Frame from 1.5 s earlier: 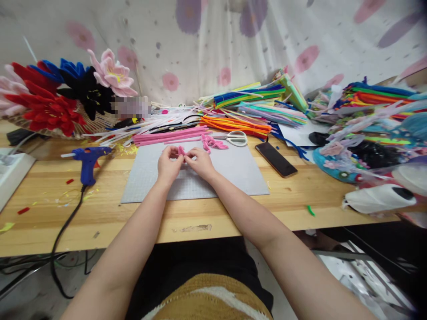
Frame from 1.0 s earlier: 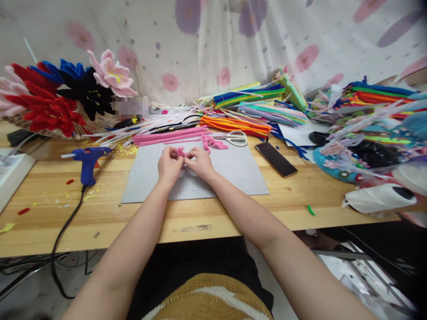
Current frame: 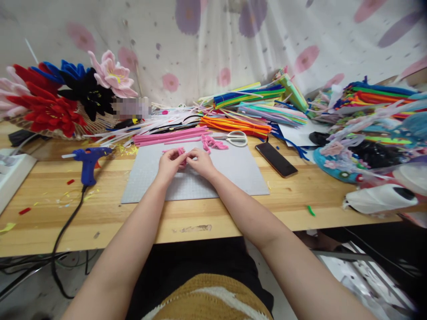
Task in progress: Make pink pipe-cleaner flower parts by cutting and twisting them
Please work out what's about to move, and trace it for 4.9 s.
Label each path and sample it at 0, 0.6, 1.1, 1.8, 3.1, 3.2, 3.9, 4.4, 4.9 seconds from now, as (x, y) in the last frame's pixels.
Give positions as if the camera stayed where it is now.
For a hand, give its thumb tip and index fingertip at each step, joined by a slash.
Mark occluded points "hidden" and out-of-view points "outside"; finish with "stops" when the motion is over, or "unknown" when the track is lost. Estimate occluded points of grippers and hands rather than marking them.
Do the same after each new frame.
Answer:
twisted pink pipe-cleaner petal: (181, 156) (179, 156) (178, 156) (177, 157) (187, 153) (185, 153) (186, 156) (191, 153) (185, 161)
left hand: (187, 155)/(185, 153) (183, 150)/(183, 151) (182, 149)/(180, 154) (178, 148)/(177, 154) (181, 150)/(180, 158) (181, 149)/(179, 158) (184, 152)/(180, 158) (191, 152)/(187, 160) (188, 150)/(183, 159)
right hand: (185, 158)/(183, 160) (179, 161)/(180, 164) (178, 160)/(180, 164) (179, 162)/(184, 165) (192, 147)/(196, 155) (189, 149)/(193, 155) (190, 152)/(194, 156) (185, 150)/(195, 144) (179, 148)/(182, 157)

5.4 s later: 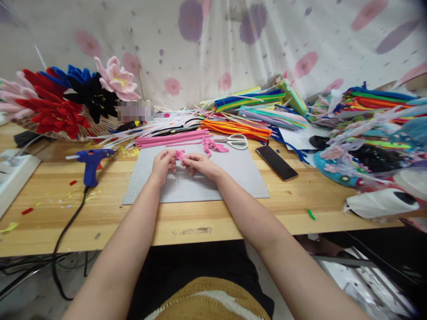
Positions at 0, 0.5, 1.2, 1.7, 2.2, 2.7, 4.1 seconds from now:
left hand: (178, 152)/(175, 158) (186, 155)/(182, 160) (182, 154)/(176, 157) (187, 158)/(186, 157) (183, 158)/(183, 158) (183, 158)/(185, 156) (185, 152)/(184, 153)

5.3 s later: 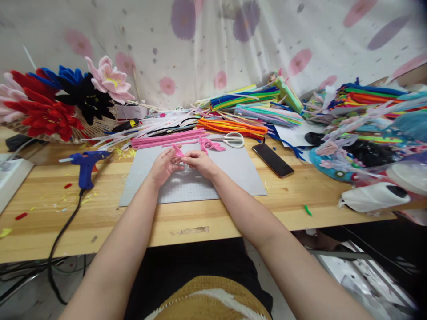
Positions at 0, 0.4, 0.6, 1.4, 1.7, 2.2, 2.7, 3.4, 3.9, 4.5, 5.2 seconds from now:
twisted pink pipe-cleaner petal: (178, 153) (175, 158) (175, 158) (175, 156) (179, 156) (189, 147) (203, 146) (200, 148) (201, 142) (201, 137) (198, 142)
left hand: (178, 150)/(182, 148) (182, 156)/(179, 157) (181, 155)/(180, 156) (172, 146)/(177, 151) (185, 153)/(182, 154) (183, 134)/(181, 137) (204, 143)/(199, 144) (202, 140)/(195, 143) unknown
right hand: (180, 160)/(182, 163) (176, 165)/(178, 167) (176, 165)/(178, 166) (180, 163)/(180, 164) (182, 163)/(181, 163) (190, 153)/(190, 154) (211, 155)/(209, 154) (204, 161)/(201, 151) (215, 152)/(214, 140) (217, 150)/(213, 142) (215, 152)/(210, 147)

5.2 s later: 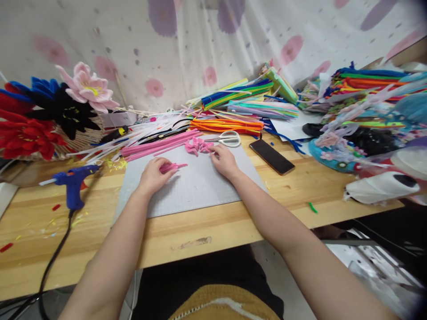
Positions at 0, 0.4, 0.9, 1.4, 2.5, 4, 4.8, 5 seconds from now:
bunch of short pink pipe-cleaner pieces: (169, 167) (164, 192) stops
short pink pipe cleaner: hidden hidden (158, 148) (172, 150) (161, 153) (159, 153) (170, 157) (178, 163)
left hand: (175, 169)/(171, 166) (151, 156)/(152, 160) (150, 151)/(151, 153) (171, 158)/(172, 157) (174, 158)/(175, 159) (170, 157)/(168, 158) (179, 163)/(177, 166) (186, 171)/(184, 171)
right hand: (211, 154)/(206, 149) (204, 154)/(206, 161) (210, 155)/(206, 150) (181, 149)/(183, 153) (175, 155)/(178, 155) (167, 163)/(175, 168) (174, 155)/(177, 163) (173, 154)/(178, 162)

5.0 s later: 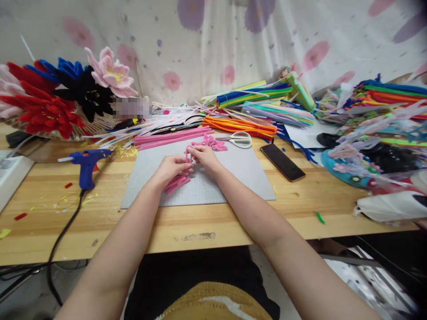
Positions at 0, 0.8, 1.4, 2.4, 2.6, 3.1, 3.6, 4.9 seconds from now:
bunch of short pink pipe-cleaner pieces: (176, 183) (176, 183) (176, 183) (175, 184) (178, 169) (168, 158) (163, 161) (163, 161)
short pink pipe cleaner: (188, 156) (189, 159) (193, 160) (170, 165) hidden hidden hidden hidden
long pink pipe cleaner: hidden hidden hidden hidden hidden hidden (174, 135) (187, 128)
left hand: (196, 165)/(193, 165) (195, 168)/(194, 164) (195, 170)/(193, 160) (175, 184)/(171, 165) (179, 177)/(179, 165) (171, 156)/(174, 148) (161, 137)/(163, 137) (187, 152)/(191, 152)
right hand: (185, 147)/(188, 155) (189, 151)/(187, 154) (191, 150)/(192, 153) (189, 152)/(187, 153) (190, 152)/(188, 154) (196, 149)/(193, 147) (194, 153)/(190, 149) (188, 149)/(191, 152)

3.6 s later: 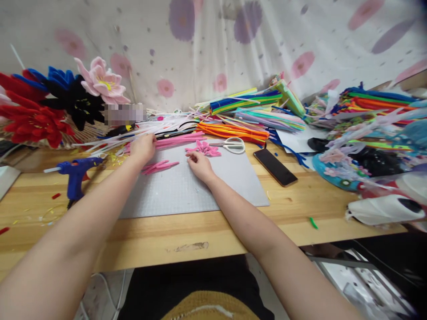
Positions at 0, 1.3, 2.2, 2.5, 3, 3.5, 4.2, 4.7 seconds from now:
long pink pipe cleaner: (168, 141) (180, 136) (180, 139) (183, 141) (186, 158) (181, 161) (175, 157) (171, 154)
white-handled scissors: (230, 145) (230, 145) (230, 145) (230, 145) (230, 145) (233, 146) (240, 140) (198, 162)
left hand: (155, 144)/(157, 144) (180, 159)/(184, 159) (180, 162)/(184, 163) (179, 162)/(185, 166) unknown
right hand: (189, 160)/(184, 156) (181, 157)/(184, 159) (176, 159)/(180, 160) (180, 155)/(183, 156) (191, 149)/(195, 152) (216, 141)/(214, 140) (243, 149)/(242, 145) (202, 146)/(189, 172)

